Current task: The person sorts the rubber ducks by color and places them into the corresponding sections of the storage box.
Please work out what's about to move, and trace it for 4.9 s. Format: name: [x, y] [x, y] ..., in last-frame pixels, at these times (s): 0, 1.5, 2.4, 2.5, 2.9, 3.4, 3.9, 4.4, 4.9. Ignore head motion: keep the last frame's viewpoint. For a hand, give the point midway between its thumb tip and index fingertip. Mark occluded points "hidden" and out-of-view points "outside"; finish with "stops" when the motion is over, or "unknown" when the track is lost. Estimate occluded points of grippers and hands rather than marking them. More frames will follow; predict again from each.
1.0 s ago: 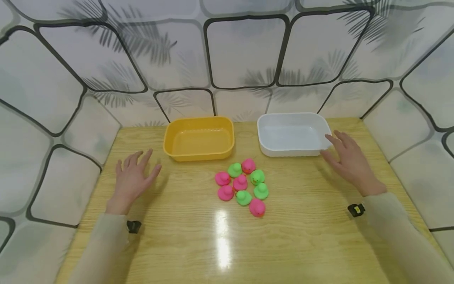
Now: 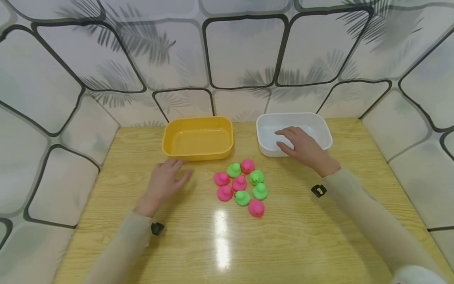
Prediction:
pink rubber duck: [221, 178] [221, 178] [221, 179] [219, 179] [207, 170] [195, 150] [186, 139] [188, 133] [189, 136]
left hand: [190, 166] [222, 177] [222, 177] [220, 177] [208, 168] [195, 150] [187, 139] [190, 133] [190, 134]
right hand: [277, 139] [236, 136] [229, 136] stops

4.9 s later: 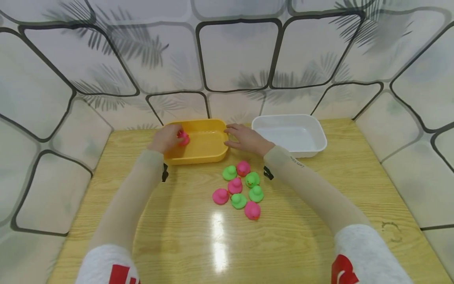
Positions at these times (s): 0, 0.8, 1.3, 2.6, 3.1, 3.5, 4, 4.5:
pink rubber duck: [221, 196] [221, 196] [221, 196] [220, 195] [214, 188] [208, 178] [204, 160] [197, 147]
left hand: [185, 137] [200, 140] [213, 169] [223, 194] [216, 185] [212, 175] [205, 159] [198, 146]

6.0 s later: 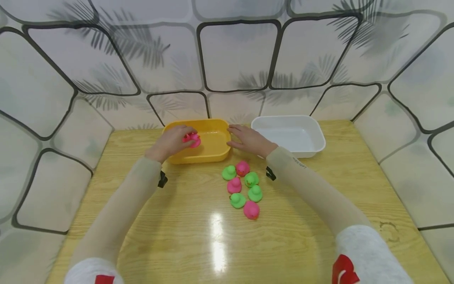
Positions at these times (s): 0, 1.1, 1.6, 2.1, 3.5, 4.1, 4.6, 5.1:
pink rubber duck: [234, 185] [234, 185] [234, 185] [234, 185] [234, 185] [217, 183] [205, 175] [193, 157]
left hand: [196, 139] [201, 154] [212, 160] [230, 178] [236, 184] [221, 181] [208, 174] [195, 156]

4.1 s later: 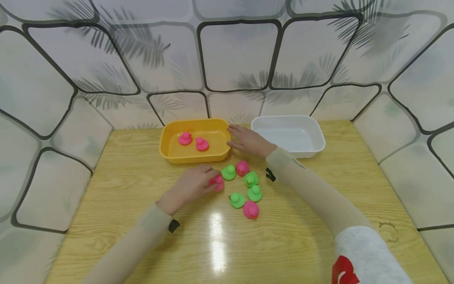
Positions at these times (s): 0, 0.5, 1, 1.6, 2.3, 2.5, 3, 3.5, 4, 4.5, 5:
pink rubber duck: [217, 183] [205, 175] [193, 157] [185, 144] [188, 146] [192, 142] stops
left hand: [221, 181] [208, 173] [195, 155] [187, 142] [182, 140] [183, 142] [194, 152] [207, 161] [219, 171] [235, 185] [246, 199]

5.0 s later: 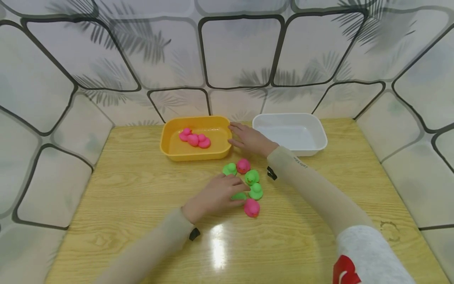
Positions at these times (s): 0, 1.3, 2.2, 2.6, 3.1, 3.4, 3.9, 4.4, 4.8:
pink rubber duck: [252, 207] [253, 210] [235, 186] [217, 170] [203, 152] [195, 145] [180, 142] [187, 151] [187, 151]
left hand: [248, 197] [258, 214] [238, 189] [221, 171] [207, 152] [201, 146] [185, 140] [185, 143] [195, 150]

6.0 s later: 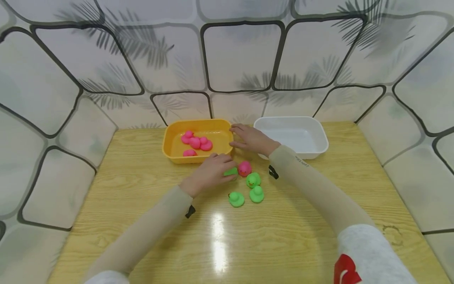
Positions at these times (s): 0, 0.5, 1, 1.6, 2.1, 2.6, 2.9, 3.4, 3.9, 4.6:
pink rubber duck: [245, 169] [245, 169] [246, 169] [243, 169] [222, 162] [202, 152] [187, 144] [179, 141] [179, 151] [179, 151]
left hand: [237, 173] [246, 171] [246, 171] [242, 171] [221, 163] [202, 153] [187, 145] [177, 143] [177, 144] [193, 147]

